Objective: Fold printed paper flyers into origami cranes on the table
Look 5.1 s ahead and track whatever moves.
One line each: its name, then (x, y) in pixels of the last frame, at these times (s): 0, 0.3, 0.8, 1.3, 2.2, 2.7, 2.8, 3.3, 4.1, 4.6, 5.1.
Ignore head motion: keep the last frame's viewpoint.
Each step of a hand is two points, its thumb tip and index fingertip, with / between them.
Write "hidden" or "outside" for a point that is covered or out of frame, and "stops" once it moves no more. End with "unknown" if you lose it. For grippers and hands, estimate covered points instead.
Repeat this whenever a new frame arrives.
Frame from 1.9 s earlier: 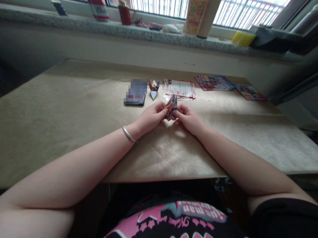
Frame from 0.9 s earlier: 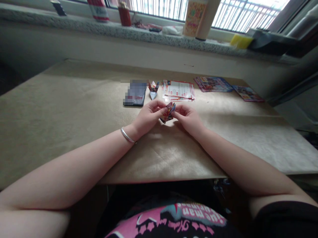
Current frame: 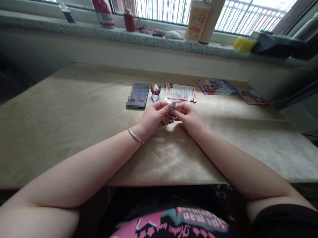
partly folded printed paper flyer: (169, 116) (171, 118) (170, 119) (171, 120) (174, 123) (173, 119) (174, 117) (174, 118) stops
left hand: (177, 104)/(171, 107) (177, 108)/(171, 109) (177, 108)/(171, 110) (178, 110)/(170, 111) (175, 114)/(172, 110) (177, 114)/(173, 107) (176, 115)/(175, 106) (175, 117)/(177, 108) (173, 123)/(173, 114) (174, 125)/(175, 113) (172, 121)/(174, 114)
right hand: (170, 110)/(173, 111) (174, 108)/(175, 110) (172, 110)/(174, 112) (172, 111)/(176, 113) (173, 110)/(176, 113) (172, 117)/(174, 108) (173, 116)/(175, 108) (174, 116)/(171, 108) (175, 120)/(172, 117) (174, 124)/(173, 121) (173, 128)/(173, 127)

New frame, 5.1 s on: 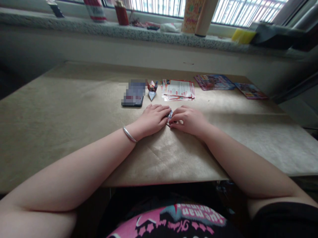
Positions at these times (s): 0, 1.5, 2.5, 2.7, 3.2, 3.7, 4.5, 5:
partly folded printed paper flyer: (169, 117) (169, 111) (171, 114) (172, 115) (171, 114) (172, 115) (171, 114) (169, 116)
left hand: (169, 118)/(171, 111) (167, 118)/(171, 112) (168, 122)/(170, 117) (168, 121)/(169, 118) (169, 122)/(173, 117) (169, 122)/(169, 118) (165, 124)/(169, 113) (164, 121)/(166, 121)
right hand: (170, 125)/(170, 124) (174, 123)/(168, 121) (173, 118)/(169, 112) (175, 116)/(170, 110) (175, 115)/(171, 106) (173, 113)/(172, 105) (175, 115)/(174, 112) (172, 117)/(174, 117)

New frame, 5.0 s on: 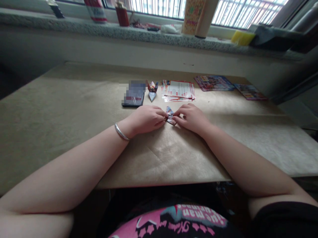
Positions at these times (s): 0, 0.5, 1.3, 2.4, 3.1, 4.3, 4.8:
left hand: (165, 121)/(166, 122) (163, 116)/(165, 114) (162, 116)/(162, 117) (161, 117)/(162, 116) (161, 116)/(160, 116) (157, 116)/(156, 116) (158, 116)/(156, 116)
right hand: (173, 118)/(174, 118) (172, 121)/(170, 119) (174, 117)/(176, 119) (175, 119)/(170, 114) (173, 118)/(172, 119) (183, 119)/(181, 120) (180, 120)/(180, 120)

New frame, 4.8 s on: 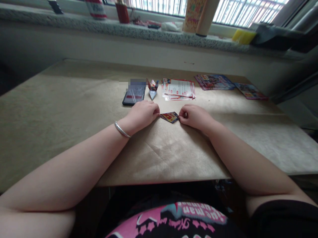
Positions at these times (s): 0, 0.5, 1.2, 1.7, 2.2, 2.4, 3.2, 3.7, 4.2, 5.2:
partly folded printed paper flyer: (170, 117) (170, 117) (172, 110) (169, 113) (169, 116) (169, 116) (168, 115) (168, 114) (167, 115) (169, 111)
left hand: (158, 114)/(156, 114) (158, 114)/(156, 115) (170, 123)/(171, 112) (165, 111)/(165, 112) (166, 114)/(166, 115) (165, 113)/(164, 115) (160, 114)/(161, 116) (155, 114)/(156, 117) (155, 114)/(152, 117) (165, 116)/(167, 111)
right hand: (181, 118)/(181, 119) (181, 117)/(181, 117) (176, 111)/(180, 113) (173, 112)/(173, 113) (173, 115)/(170, 116) (174, 115)/(171, 115) (174, 117)/(171, 117) (178, 116)/(176, 118) (179, 117)/(177, 119) (176, 113)/(173, 112)

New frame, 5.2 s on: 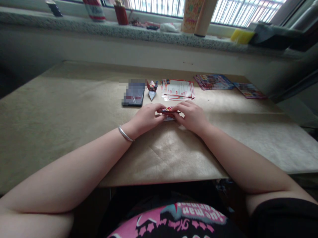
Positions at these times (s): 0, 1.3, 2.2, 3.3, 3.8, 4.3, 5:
left hand: (164, 116)/(167, 112) (165, 115)/(166, 114) (162, 117)/(162, 120) (171, 126)/(173, 115) (170, 125)/(172, 112) (170, 130)/(172, 117) (168, 128)/(174, 118)
right hand: (175, 113)/(172, 113) (176, 118)/(173, 117) (178, 121)/(175, 124) (175, 114)/(174, 114) (175, 114)/(175, 114) (176, 116)/(168, 115) (175, 112)/(173, 105)

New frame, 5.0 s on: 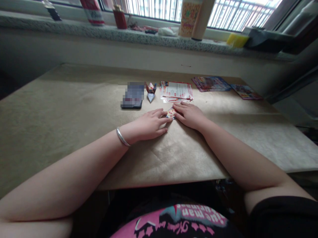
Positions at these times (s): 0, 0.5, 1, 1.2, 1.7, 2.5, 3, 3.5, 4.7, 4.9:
left hand: (167, 130)/(173, 120) (167, 129)/(173, 121) (164, 125)/(171, 122) (164, 125)/(172, 123) (166, 121)/(170, 120) (166, 115)/(166, 112) (166, 115)/(165, 115) (165, 115)/(167, 115) (160, 118)/(163, 120) (160, 118)/(161, 119)
right hand: (174, 114)/(172, 106) (176, 114)/(170, 114) (175, 112)/(172, 107) (176, 112)/(174, 107) (174, 115)/(174, 110) (172, 115)/(172, 115) (171, 115)/(171, 115) (172, 114)/(170, 115) (180, 115)/(174, 117) (180, 115)/(174, 117)

